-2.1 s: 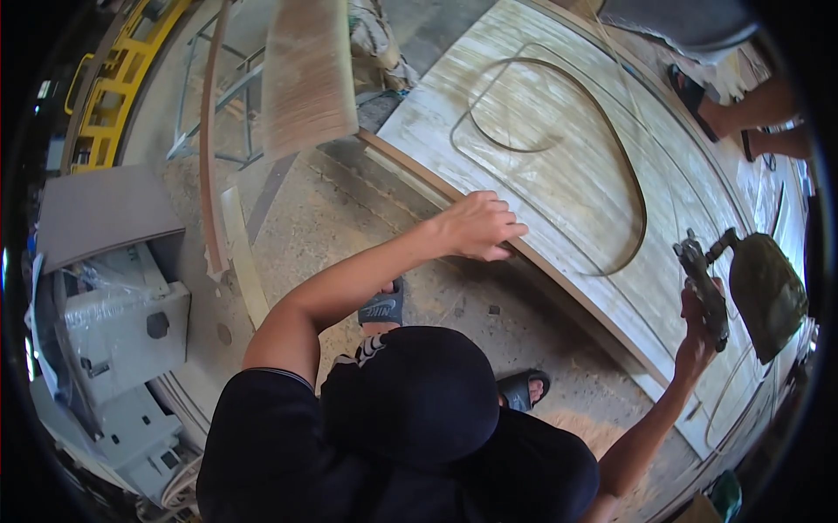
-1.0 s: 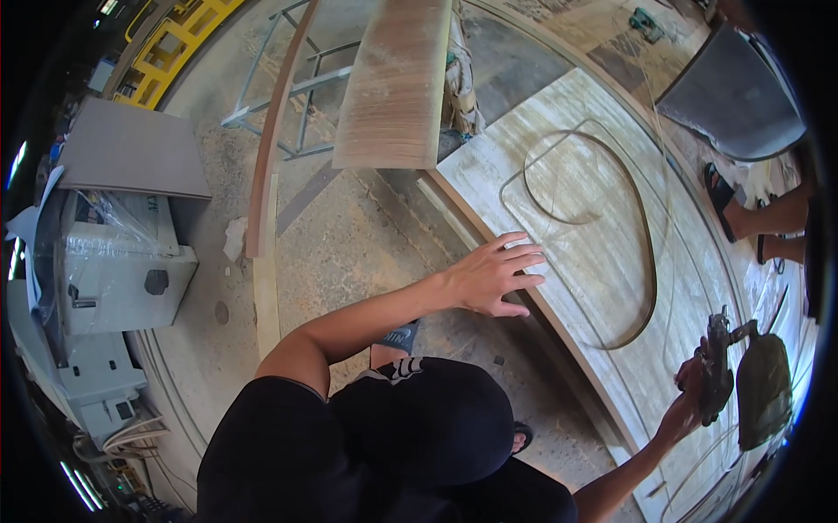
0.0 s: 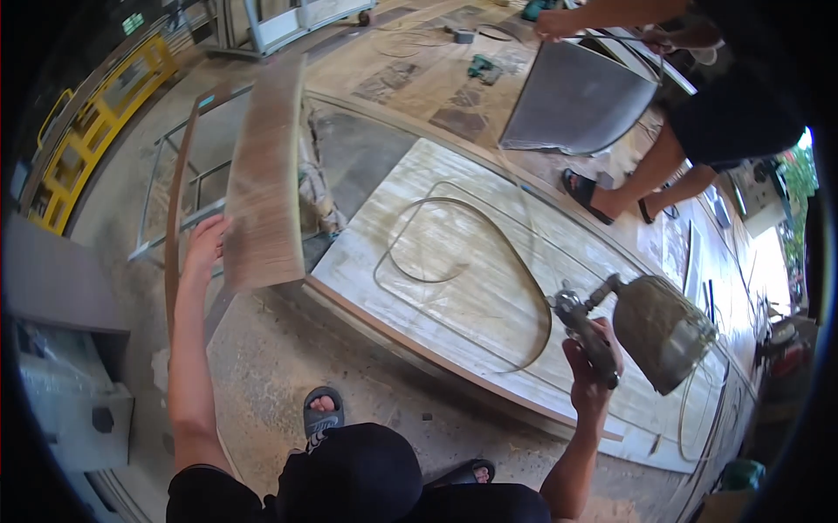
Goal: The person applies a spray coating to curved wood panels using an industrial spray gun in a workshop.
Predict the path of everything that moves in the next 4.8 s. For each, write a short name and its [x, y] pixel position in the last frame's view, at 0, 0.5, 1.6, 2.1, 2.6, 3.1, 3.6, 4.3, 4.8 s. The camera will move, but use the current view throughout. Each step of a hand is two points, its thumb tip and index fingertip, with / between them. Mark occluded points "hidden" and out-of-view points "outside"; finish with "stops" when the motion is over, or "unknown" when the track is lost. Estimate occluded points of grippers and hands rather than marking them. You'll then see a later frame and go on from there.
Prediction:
metal spray gun with cup: [615, 327] [640, 311] [631, 247] [551, 274] [516, 311] [389, 285] [376, 283] [382, 281] [372, 260]
wide thin wood-grain panel: [267, 177] [278, 208] [343, 286] [356, 363] [372, 384] [378, 363] [393, 372] [394, 361] [390, 358]
left hand: [227, 217]/[226, 214] [227, 179]/[246, 181] [188, 208]/[228, 184] [354, 396]/[356, 375] [397, 448]/[406, 426] [397, 406]/[407, 393] [402, 413]/[413, 401] [416, 407]/[422, 393] [407, 404]/[416, 392]
right hand: [564, 342]/[577, 325] [592, 322]/[595, 302] [608, 269]/[587, 260] [519, 299]/[514, 288] [487, 346]/[491, 336] [389, 332]/[405, 332] [368, 325]/[395, 332] [374, 325]/[392, 328] [367, 306]/[392, 316]

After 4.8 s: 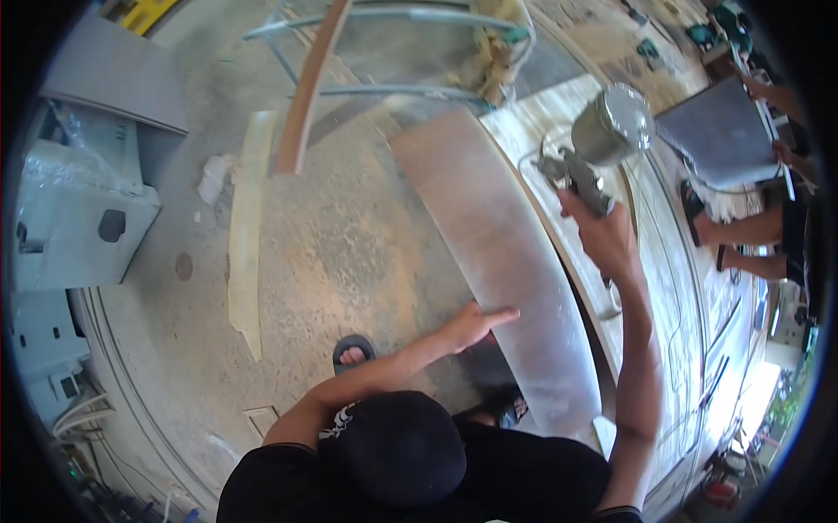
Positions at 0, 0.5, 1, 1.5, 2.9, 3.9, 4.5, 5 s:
metal spray gun with cup: [589, 154] [589, 167] [579, 166] [578, 159] [574, 157] [574, 161] [592, 163] [599, 175]
right hand: [567, 193]/[573, 215] [564, 200]/[574, 227] [554, 194]/[565, 218] [551, 185]/[566, 213] [549, 189]/[567, 219] [549, 192]/[569, 222] [564, 189]/[580, 222] [573, 200]/[588, 234]

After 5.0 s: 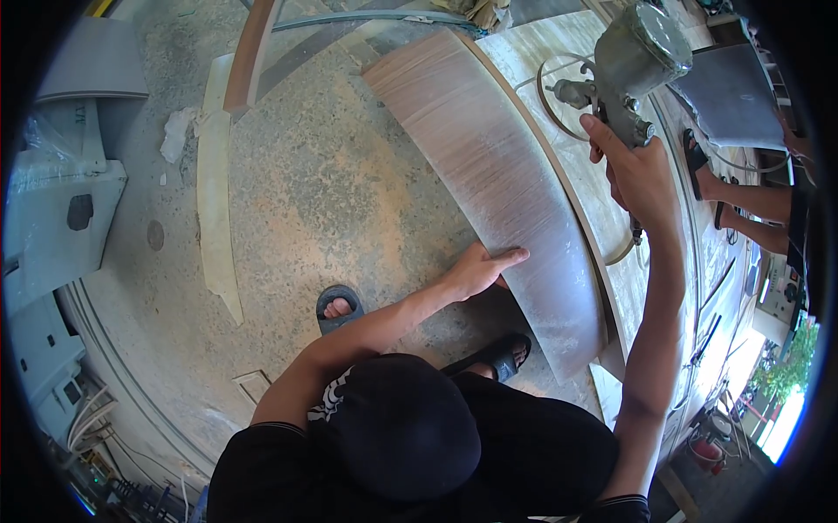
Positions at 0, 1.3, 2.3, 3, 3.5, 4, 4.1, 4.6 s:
metal spray gun with cup: [618, 89] [639, 98] [652, 118] [691, 174] [700, 177] [696, 187] [696, 189] [701, 200]
right hand: [587, 113]/[604, 155] [605, 127]/[622, 168] [617, 148]/[626, 184] [658, 204]/[659, 241] [666, 201]/[663, 237] [661, 218]/[660, 244] [662, 216]/[661, 240] [667, 221]/[665, 255]

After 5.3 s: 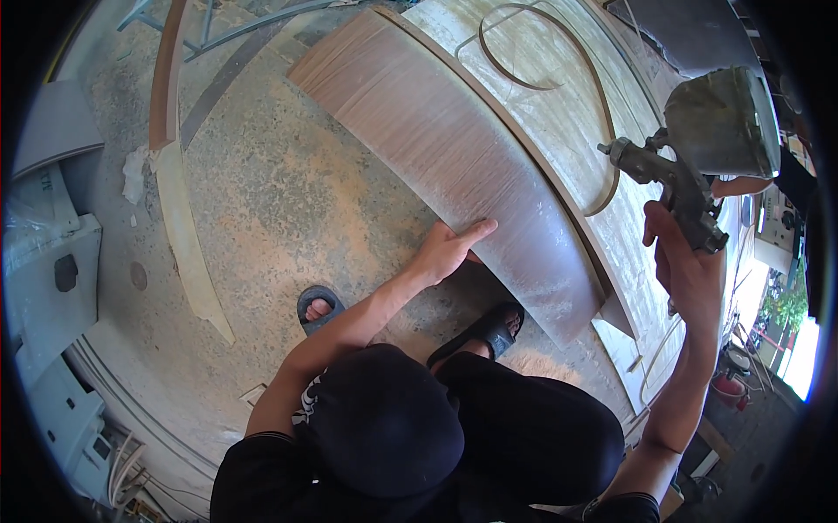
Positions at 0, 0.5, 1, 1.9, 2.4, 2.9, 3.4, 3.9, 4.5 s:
metal spray gun with cup: [687, 163] [695, 165] [699, 232] [715, 252] [710, 254] [693, 274] [694, 282] [690, 290] [696, 290]
wide thin wood-grain panel: [456, 160] [456, 161] [460, 161] [472, 165] [475, 168] [475, 174] [484, 176] [486, 179] [488, 185]
left hand: [493, 224]/[492, 220] [493, 225]/[491, 223] [493, 223]/[494, 219] [491, 224]/[493, 214] [487, 224]/[487, 208] stops
right hand: [654, 203]/[652, 227] [663, 210]/[659, 222] [668, 270]/[670, 278] [684, 293]/[684, 295] [682, 289]/[681, 292] [669, 308]/[672, 319] [667, 316]/[671, 323] [667, 327]/[670, 331] [667, 324]/[671, 335]

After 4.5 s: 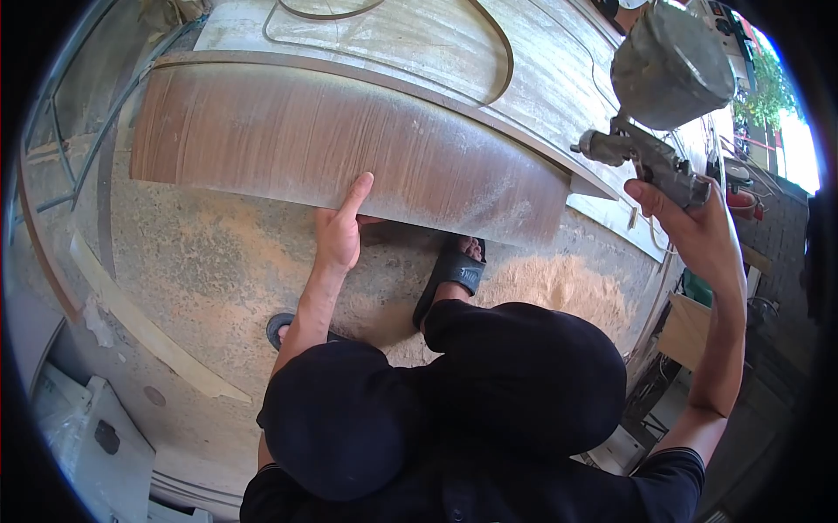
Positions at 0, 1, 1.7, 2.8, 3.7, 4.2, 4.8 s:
metal spray gun with cup: [649, 131] [633, 90] [538, 108] [520, 101] [545, 107] [685, 77] [708, 98]
wide thin wood-grain panel: [351, 137] [362, 152] [351, 166] [348, 200] [354, 201] [393, 200] [555, 272]
left hand: [369, 180]/[362, 159] [349, 181]/[343, 161] [344, 196]/[332, 173] [364, 243]/[357, 219] [357, 243]/[348, 216] [339, 244]/[351, 231] [552, 298]/[529, 281]
right hand: [630, 189]/[644, 197] [606, 128]/[605, 121] [528, 138]/[531, 128] [526, 143]/[530, 127] [540, 132]/[547, 123] [664, 58]/[676, 44] [704, 134]/[701, 122]

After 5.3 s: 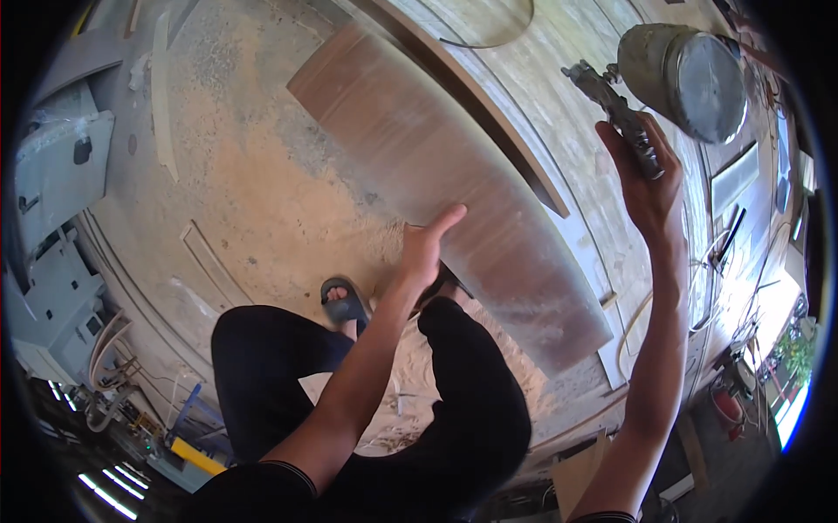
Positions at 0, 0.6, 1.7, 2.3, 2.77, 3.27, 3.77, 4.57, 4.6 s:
metal spray gun with cup: [644, 98] [565, 63] [540, 62] [534, 63] [530, 63] [528, 62] [535, 72] [576, 87] [580, 85]
wide thin wood-grain panel: [452, 190] [435, 153] [444, 150] stops
left hand: [456, 211]/[444, 192] [459, 197]/[454, 182] [471, 195]/[466, 182] [476, 196]/[470, 180] [477, 194]/[472, 183] stops
right hand: [602, 132]/[615, 110] [537, 101]/[551, 108] [510, 100]/[526, 101] [504, 100]/[523, 103] [506, 102]/[524, 111] [503, 100]/[522, 107] [509, 112]/[525, 110] [543, 130]/[551, 118] [545, 127]/[552, 114]

